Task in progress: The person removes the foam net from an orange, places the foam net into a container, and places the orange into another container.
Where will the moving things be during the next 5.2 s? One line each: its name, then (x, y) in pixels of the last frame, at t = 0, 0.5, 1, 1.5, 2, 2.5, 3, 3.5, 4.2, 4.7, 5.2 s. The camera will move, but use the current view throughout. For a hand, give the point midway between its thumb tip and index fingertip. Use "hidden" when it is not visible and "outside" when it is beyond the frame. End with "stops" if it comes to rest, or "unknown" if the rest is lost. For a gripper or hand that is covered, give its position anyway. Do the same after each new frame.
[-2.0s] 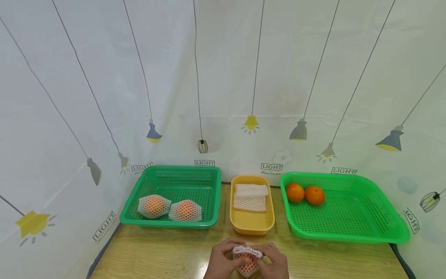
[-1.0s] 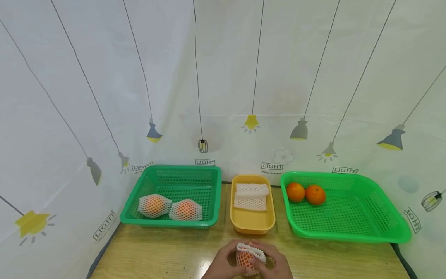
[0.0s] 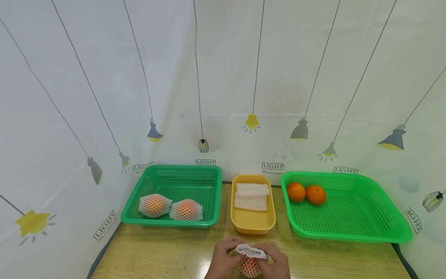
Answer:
white foam net: (251, 258) (253, 260) (253, 258) (253, 255) (253, 252) (252, 251) (250, 247) (248, 236) (254, 204) (260, 203) (258, 218)
left hand: (248, 243) (252, 247) (250, 244) (249, 241) (250, 243) (247, 237) (245, 233) (243, 221) (247, 194) (253, 195) (253, 209)

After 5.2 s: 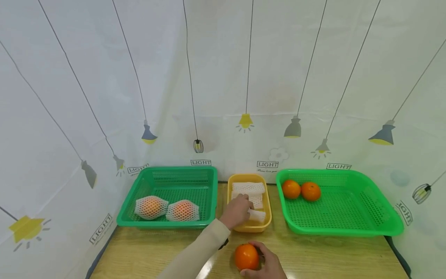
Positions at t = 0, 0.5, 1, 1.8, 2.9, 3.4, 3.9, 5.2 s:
orange: (246, 258) (246, 258) (248, 258) (271, 230) (296, 201) (312, 193) (328, 188) (329, 190)
left hand: (250, 207) (254, 218) (251, 211) (271, 214) (295, 223) stops
right hand: (244, 248) (244, 247) (246, 248) (269, 223) (293, 194) (310, 187) (324, 183) (325, 186)

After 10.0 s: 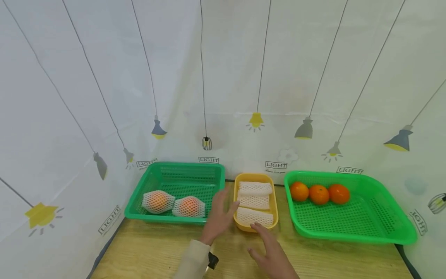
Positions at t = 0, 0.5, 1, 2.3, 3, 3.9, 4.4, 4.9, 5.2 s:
orange: (190, 206) (190, 206) (190, 206) (189, 209) (197, 202) (227, 188) (235, 197) (244, 223) (248, 232)
white foam net: (190, 207) (190, 207) (190, 207) (196, 210) (202, 203) (231, 191) (238, 198) (246, 224) (249, 234)
left hand: (235, 190) (219, 189) (209, 191) (202, 207) (210, 197) (236, 180) (239, 187) (247, 208) (250, 220)
right hand: (248, 230) (226, 227) (215, 224) (212, 217) (211, 217) (211, 215) (233, 214) (248, 225) (253, 227)

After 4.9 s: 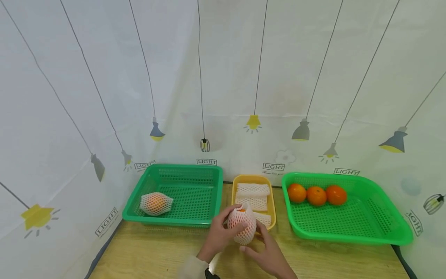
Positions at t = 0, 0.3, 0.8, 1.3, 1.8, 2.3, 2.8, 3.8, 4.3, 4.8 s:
orange: (241, 224) (245, 233) (249, 247) (249, 257) stops
white foam net: (242, 225) (245, 235) (249, 249) (249, 258) stops
left hand: (244, 209) (248, 221) (251, 234) (252, 242) stops
right hand: (245, 226) (250, 229) (251, 237) (252, 240) (251, 240) (252, 239) (251, 240) (252, 240) (250, 239) (249, 242)

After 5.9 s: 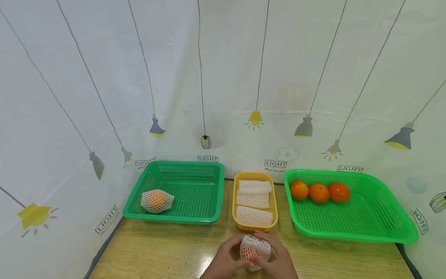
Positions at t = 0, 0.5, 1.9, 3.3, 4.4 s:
white foam net: (255, 251) (256, 253) (256, 251) (252, 249) (253, 207)
left hand: (253, 243) (255, 243) (256, 240) (248, 233) (252, 200)
right hand: (252, 237) (250, 237) (255, 238) (251, 246) (251, 246)

